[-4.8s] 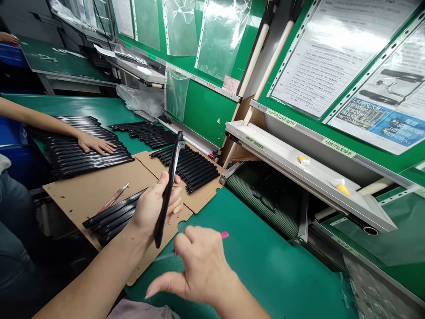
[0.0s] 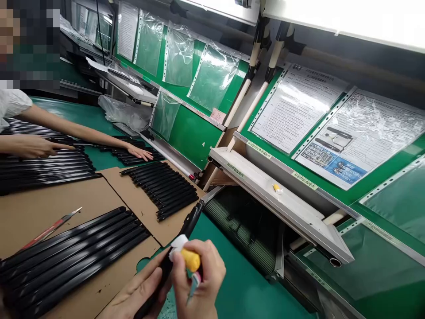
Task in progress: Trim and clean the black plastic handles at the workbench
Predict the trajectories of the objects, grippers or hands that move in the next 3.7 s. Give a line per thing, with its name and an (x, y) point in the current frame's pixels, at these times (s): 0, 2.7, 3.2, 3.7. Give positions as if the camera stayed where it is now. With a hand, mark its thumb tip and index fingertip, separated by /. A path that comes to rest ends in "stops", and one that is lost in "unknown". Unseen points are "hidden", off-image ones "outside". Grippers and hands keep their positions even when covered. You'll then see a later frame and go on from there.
pink trimming knife: (195, 282) outside outside (164, 269)
yellow tool with white wipe: (186, 256) outside (127, 299) (154, 260)
right hand: (183, 253)/(185, 255) outside (123, 282)/(132, 283) (148, 258)/(152, 265)

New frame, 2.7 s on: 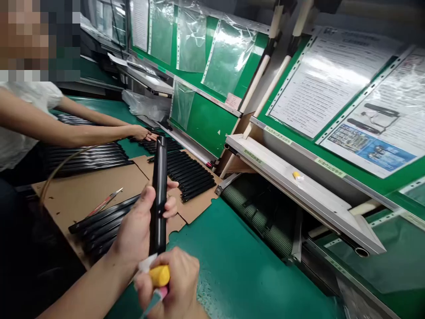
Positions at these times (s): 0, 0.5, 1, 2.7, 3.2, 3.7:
glossy black plastic handle: (159, 197) hidden hidden (176, 242) (139, 226) (143, 229)
pink trimming knife: (158, 297) (175, 272) (192, 238) hidden hidden (236, 270)
yellow tool with white wipe: (155, 273) (172, 253) (188, 228) hidden hidden (223, 283)
right hand: (147, 271)/(156, 269) (161, 243)/(168, 245) (178, 228)/(182, 234) unknown

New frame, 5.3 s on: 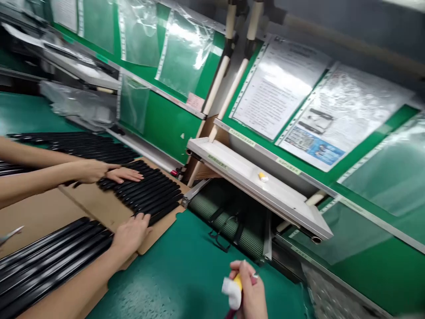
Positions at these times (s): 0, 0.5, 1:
pink trimming knife: (239, 300) (325, 221) (345, 220)
yellow tool with white wipe: (234, 287) (325, 203) (340, 198)
right hand: (242, 259)/(231, 266) (330, 200)/(328, 203) (348, 196)/(343, 198)

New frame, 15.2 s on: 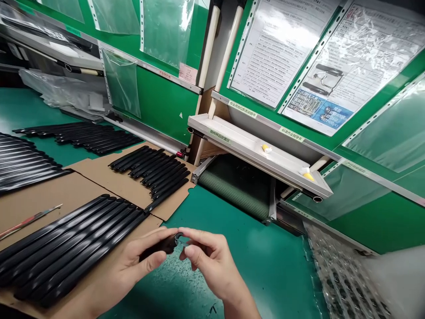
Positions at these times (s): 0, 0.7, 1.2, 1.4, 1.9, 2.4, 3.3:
pink trimming knife: (191, 245) (195, 243) (188, 241) (188, 242) (191, 241) (202, 240) (193, 260)
slim black plastic handle: (158, 247) (161, 245) (137, 230) (130, 228) (136, 229) (181, 236) (160, 217)
left hand: (164, 250)/(176, 230) (172, 253)/(178, 235) (165, 233)/(161, 227) (161, 230)/(162, 231) (164, 236)/(165, 230) (183, 241)/(183, 232) (173, 195)/(179, 190)
right hand: (182, 249)/(177, 231) (190, 236)/(179, 225) (187, 241)/(181, 224) (184, 240)/(179, 221) (184, 243)/(178, 229) (178, 243)/(183, 219) (187, 232)/(185, 226)

